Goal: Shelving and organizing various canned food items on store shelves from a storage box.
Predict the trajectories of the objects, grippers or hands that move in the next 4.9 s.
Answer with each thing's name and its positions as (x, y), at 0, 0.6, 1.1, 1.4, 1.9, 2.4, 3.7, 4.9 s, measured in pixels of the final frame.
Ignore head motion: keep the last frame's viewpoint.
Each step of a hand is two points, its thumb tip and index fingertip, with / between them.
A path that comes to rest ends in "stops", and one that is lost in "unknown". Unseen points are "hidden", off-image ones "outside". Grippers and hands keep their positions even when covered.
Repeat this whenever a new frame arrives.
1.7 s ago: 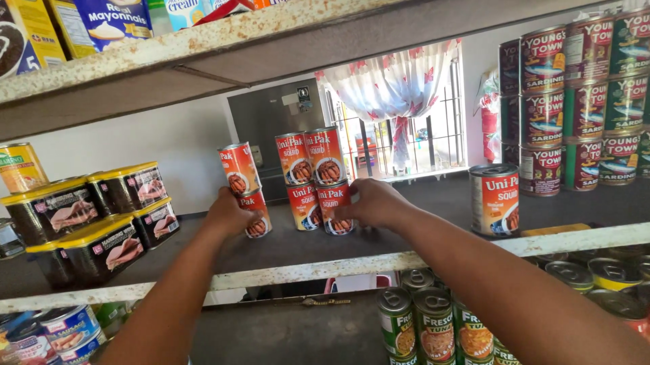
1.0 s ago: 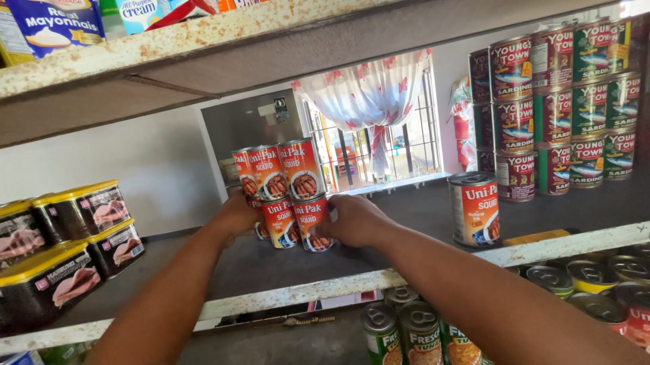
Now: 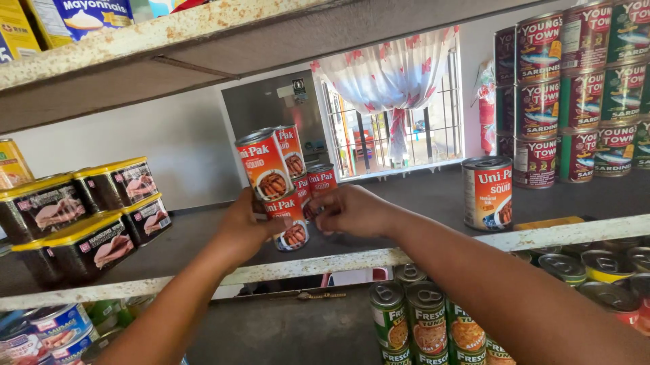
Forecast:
red Uni Pak squid can: (265, 165) (249, 168) (252, 164) (253, 164) (246, 160) stops
red Uni Pak squid can: (287, 222) (269, 216) (270, 216) (269, 216) (262, 208) stops
red Uni Pak squid can: (489, 194) (489, 194) (489, 194) (489, 194) (489, 194) (477, 179) (311, 143) (306, 142)
left hand: (287, 222)/(273, 196) (271, 214)/(262, 197) (274, 184)/(258, 187) (276, 182)/(269, 189) (270, 185)/(221, 176) (350, 209)/(344, 202) (343, 225)/(346, 213) outside
right hand: (321, 230)/(305, 219) (317, 231)/(308, 205) (318, 241)/(310, 211) (322, 240)/(311, 215) (406, 176)/(422, 137) (480, 204)/(479, 179) (315, 169)/(330, 113) outside

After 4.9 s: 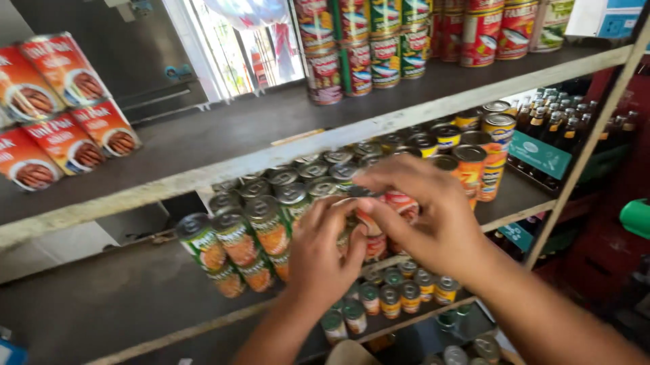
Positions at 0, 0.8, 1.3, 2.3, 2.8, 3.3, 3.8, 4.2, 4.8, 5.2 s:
red Uni Pak squid can: (367, 217) (376, 205) (324, 189) (126, 152) (85, 158) (43, 175) (19, 175) (13, 182) outside (5, 169)
red Uni Pak squid can: (400, 208) (406, 191) (416, 183) (70, 74) (15, 80) outside outside outside outside outside
left hand: (361, 228)/(357, 200) (391, 223)/(380, 200) (347, 221)/(328, 210) (125, 150)/(80, 126) (77, 163)/(53, 134) (15, 172)/outside outside outside outside (83, 187)/(37, 177)
right hand: (361, 210)/(359, 182) (401, 220)/(419, 180) (396, 219)/(427, 179) (70, 116)/(82, 53) (6, 131)/(33, 86) outside/(1, 113) outside/(8, 142) outside/(4, 140) outside/(14, 151) (228, 152)/(213, 124)

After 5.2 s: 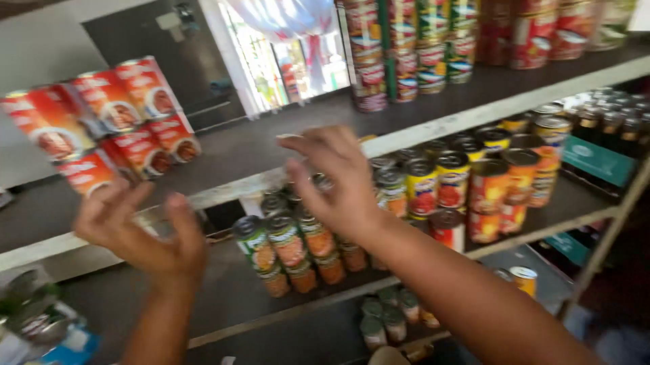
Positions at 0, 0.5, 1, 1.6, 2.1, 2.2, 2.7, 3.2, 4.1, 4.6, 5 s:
red Uni Pak squid can: (415, 243) (415, 243) (414, 248) (400, 205) (231, 140) (222, 149) (219, 152) (208, 156) (150, 169) (144, 171) (116, 158)
red Uni Pak squid can: (447, 230) (447, 230) (446, 237) (474, 187) (282, 124) (282, 128) (260, 82) (173, 89) (104, 107) (89, 108) (88, 108)
left hand: (172, 195)/(142, 186) (466, 244)/(459, 221) (452, 258)/(441, 239) (447, 219)/(437, 214) (237, 135)/(208, 109) (229, 147)/(200, 126) (234, 170)/(193, 135) (221, 170)/(179, 143) (156, 179)/(137, 177) (140, 173)/(130, 168) (137, 161)/(132, 168)
right hand: (293, 163)/(283, 139) (520, 222)/(519, 203) (448, 253)/(472, 224) (476, 212)/(533, 157) (288, 144)/(295, 91) (286, 149)/(291, 99) (248, 99)/(260, 63) (168, 113)/(173, 85) (117, 148)/(142, 129) (104, 150)/(123, 130) (102, 147)/(112, 126)

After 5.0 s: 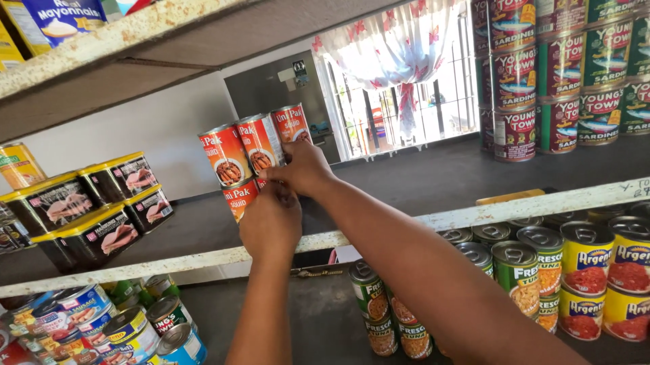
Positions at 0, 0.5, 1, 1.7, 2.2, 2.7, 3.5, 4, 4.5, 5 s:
red Uni Pak squid can: (276, 189) (277, 182) (315, 199) stops
red Uni Pak squid can: (261, 145) (270, 142) (303, 143) stops
left hand: (290, 192)/(284, 198) (298, 189)/(289, 190) (445, 255)/(440, 248) outside outside outside outside outside outside outside
right hand: (263, 177)/(270, 160) (291, 182)/(304, 149) (519, 285)/(511, 245) outside outside outside outside outside outside outside

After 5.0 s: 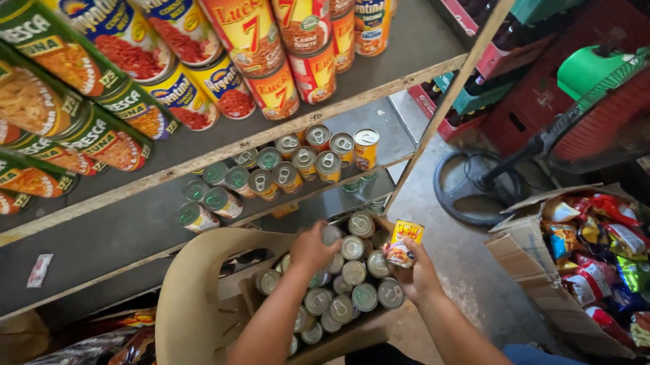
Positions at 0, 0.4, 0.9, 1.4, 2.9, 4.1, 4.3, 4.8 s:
small yellow Jolly can: (404, 243) (402, 247) (404, 248) (306, 246) hidden hidden hidden hidden
small yellow-orange can: (362, 225) (360, 227) (357, 222) (195, 236) outside outside outside outside
left hand: (342, 243)/(325, 223) (368, 235)/(350, 208) (368, 233)/(349, 202) (138, 216)/(196, 178) outside outside outside outside
right hand: (409, 239)/(398, 236) (401, 242)/(396, 237) (403, 243)/(399, 236) (315, 239)/(310, 215) unknown

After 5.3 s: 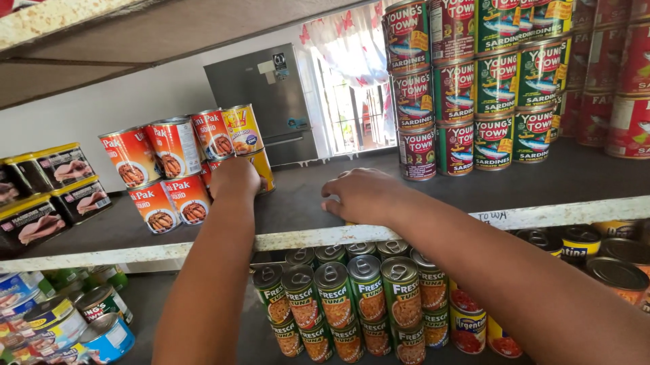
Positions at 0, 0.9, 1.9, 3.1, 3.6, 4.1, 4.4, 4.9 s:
small yellow pull-tab can: hidden hidden outside outside outside outside outside (383, 235)
small yellow Jolly can: hidden hidden outside outside outside outside outside (439, 227)
left hand: (265, 182)/(246, 173) (399, 261)/(400, 250) outside outside outside outside outside (394, 225)/(347, 169)
right hand: (324, 208)/(325, 197) (447, 266)/(449, 254) outside outside outside outside outside (444, 270)/(451, 211)

